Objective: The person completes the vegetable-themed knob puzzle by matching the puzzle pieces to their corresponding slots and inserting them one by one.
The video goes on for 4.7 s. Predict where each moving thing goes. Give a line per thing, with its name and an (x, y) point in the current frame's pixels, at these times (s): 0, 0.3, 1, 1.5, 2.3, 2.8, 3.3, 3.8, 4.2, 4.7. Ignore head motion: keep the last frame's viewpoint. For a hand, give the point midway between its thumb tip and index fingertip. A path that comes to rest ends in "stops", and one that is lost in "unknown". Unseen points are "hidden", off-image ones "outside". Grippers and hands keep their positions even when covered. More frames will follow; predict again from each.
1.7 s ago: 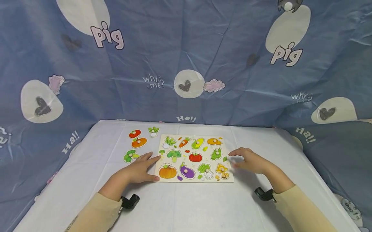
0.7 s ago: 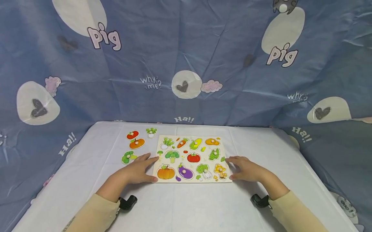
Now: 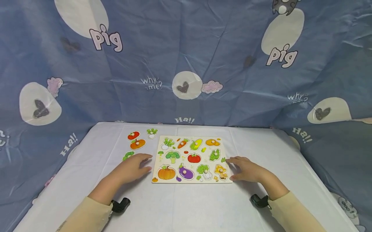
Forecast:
green broccoli puzzle piece: (128, 155) (128, 155) (130, 156) (131, 156) (136, 157) (141, 155) (152, 153) (164, 154) (170, 156) (172, 157)
left hand: (147, 162) (139, 157) (128, 156) (128, 158) (131, 159) (136, 157) (147, 155) (158, 155) (164, 156) (167, 157)

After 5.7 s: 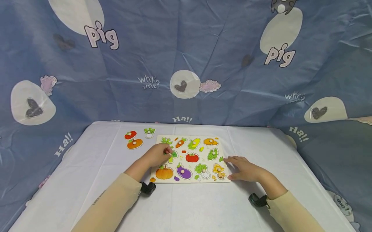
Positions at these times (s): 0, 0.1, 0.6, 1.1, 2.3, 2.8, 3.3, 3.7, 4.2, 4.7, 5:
orange pumpkin puzzle piece: (135, 144) (135, 144) (135, 144) (135, 144) (135, 144) (136, 143) (136, 143) (136, 144) (137, 144) (140, 147) (143, 150)
left hand: (168, 155) (168, 155) (168, 155) (164, 154) (135, 141) (132, 143) (132, 143) (132, 143) (132, 144) (136, 147) (139, 149)

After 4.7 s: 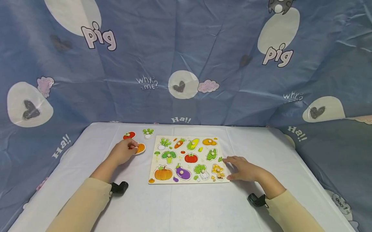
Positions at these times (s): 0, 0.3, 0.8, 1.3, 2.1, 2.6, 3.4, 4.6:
orange pumpkin puzzle piece: (138, 148) (142, 151) (148, 155) (154, 162) (161, 171) stops
left hand: (134, 148) (138, 150) (144, 155) (150, 162) (157, 170) (158, 173) (159, 174) (157, 165)

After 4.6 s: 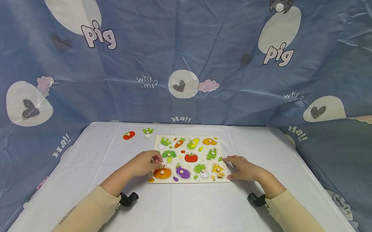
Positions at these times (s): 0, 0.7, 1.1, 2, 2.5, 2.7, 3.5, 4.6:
red tomato puzzle piece: (129, 135) (129, 135) (129, 135) (130, 134) (130, 134) (130, 134) (131, 135) (141, 140)
left hand: (157, 164) (144, 145) (136, 138) (127, 132) (126, 133) (126, 134) (126, 134) (138, 139)

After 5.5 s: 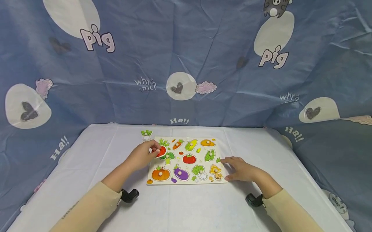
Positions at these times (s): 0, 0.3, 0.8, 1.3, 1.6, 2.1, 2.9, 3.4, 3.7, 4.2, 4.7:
red tomato puzzle piece: (160, 151) (166, 154) (175, 155) (184, 156) (186, 157) (189, 159) stops
left hand: (156, 151) (162, 154) (172, 155) (180, 155) (182, 156) (186, 158) (186, 158) (187, 158) (187, 158) (179, 153) (166, 147)

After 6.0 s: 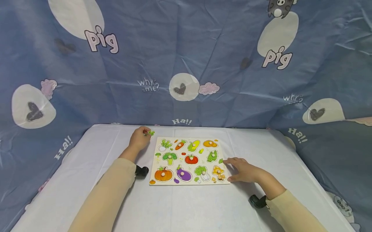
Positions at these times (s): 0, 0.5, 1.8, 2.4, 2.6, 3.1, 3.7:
white radish puzzle piece with green leaves: (149, 134) (150, 134) (150, 135) (149, 137) (149, 138) (153, 139) (160, 144)
left hand: (146, 132) (146, 133) (144, 134) (145, 136) (144, 136) (149, 138) (156, 142)

